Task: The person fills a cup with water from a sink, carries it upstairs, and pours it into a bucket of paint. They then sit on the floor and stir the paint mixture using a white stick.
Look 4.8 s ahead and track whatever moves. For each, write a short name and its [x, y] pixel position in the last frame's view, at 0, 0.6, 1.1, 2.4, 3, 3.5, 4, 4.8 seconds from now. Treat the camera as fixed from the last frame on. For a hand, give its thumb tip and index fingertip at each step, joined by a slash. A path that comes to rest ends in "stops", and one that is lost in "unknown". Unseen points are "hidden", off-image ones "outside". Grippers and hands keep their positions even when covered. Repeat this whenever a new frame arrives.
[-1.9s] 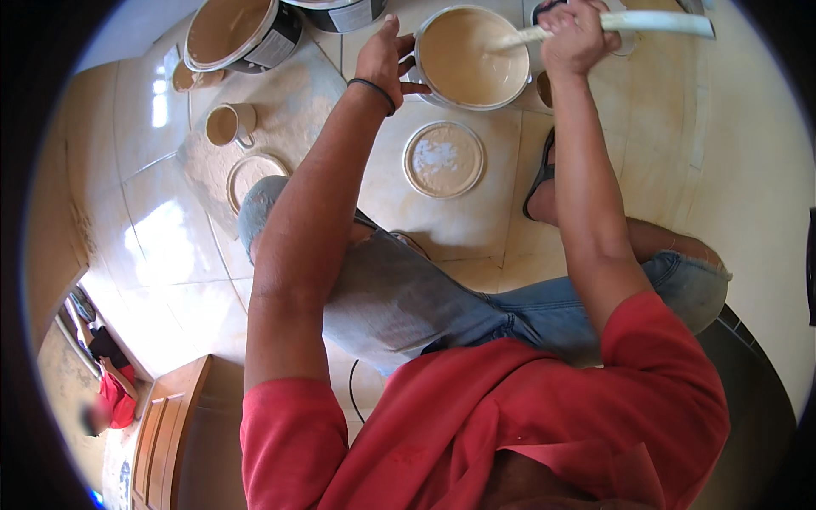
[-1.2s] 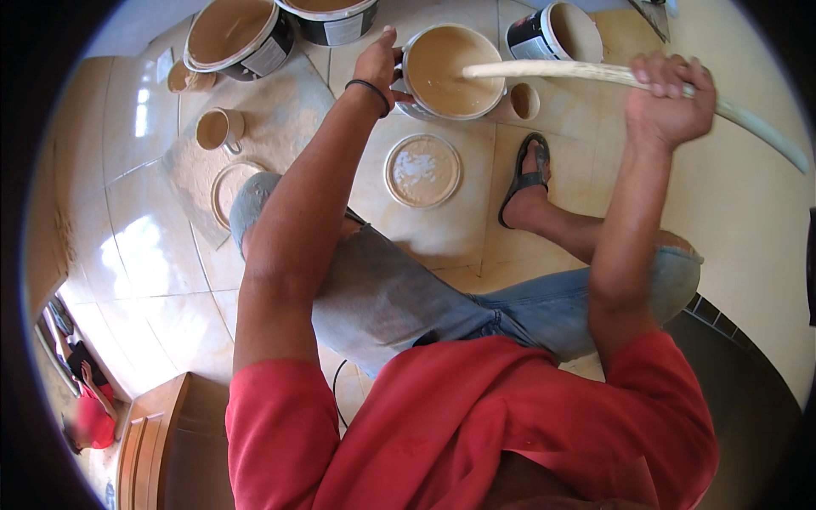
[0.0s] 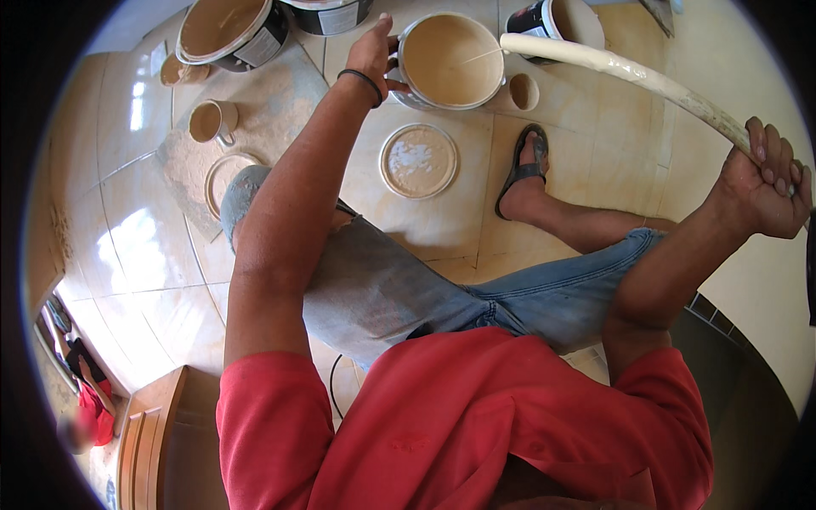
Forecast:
white stirring stick: [663, 87] [659, 84] [641, 70] [552, 51] [543, 43] [543, 41] [547, 40] [544, 34]

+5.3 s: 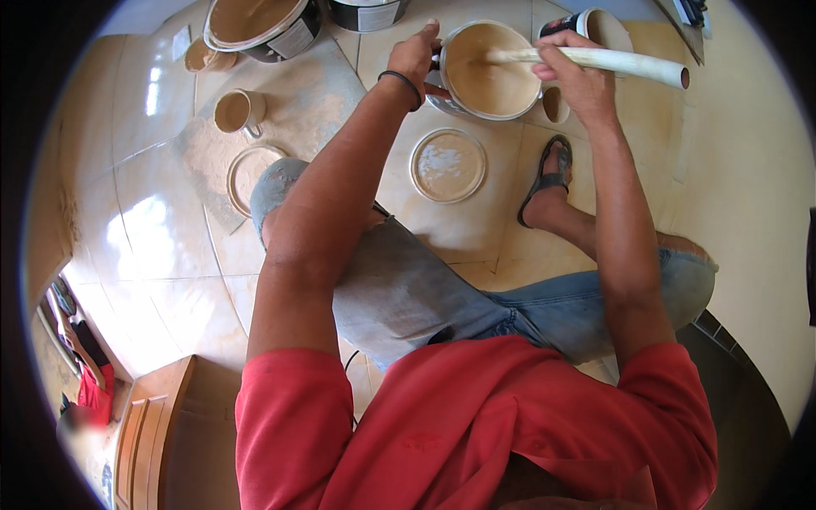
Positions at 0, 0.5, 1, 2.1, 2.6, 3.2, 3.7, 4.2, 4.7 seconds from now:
white stirring stick: [584, 57] [600, 52] [601, 54] [573, 43] [568, 39] [585, 30] [561, 23] [584, 29] [576, 26]
left hand: [434, 21]/[438, 42] [433, 19]/[434, 37] [426, 2]/[429, 33] [394, 10]/[424, 39] [389, 9]/[415, 35] [393, 8]/[420, 31] [389, 9]/[416, 31] [401, 9]/[425, 30] [398, 10]/[423, 30]
right hand: [542, 47]/[537, 47] [547, 45]/[542, 46] [546, 48]/[543, 51] [545, 35]/[542, 42] [537, 30]/[535, 34] [548, 17]/[549, 25] [549, 13]/[550, 16] [551, 16]/[551, 22] [557, 19]/[556, 22]

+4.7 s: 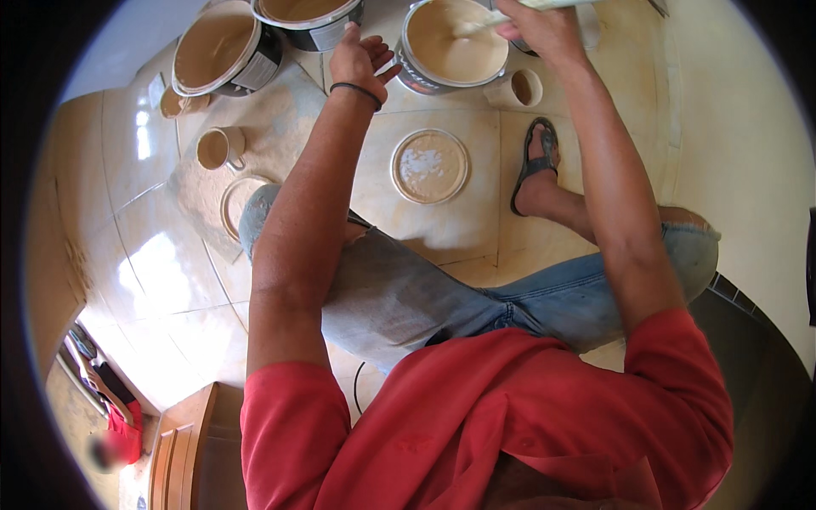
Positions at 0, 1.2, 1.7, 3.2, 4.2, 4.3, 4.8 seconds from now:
white stirring stick: [529, 5] [513, 15] [508, 8] [502, 3] [567, 25] [562, 15] [574, 44]
right hand: [507, 2]/[508, 6] [481, 14]/[482, 20] [476, 7]/[479, 16] outside [521, 17]/[521, 19] [517, 7]/[516, 9] [546, 32]/[539, 38]

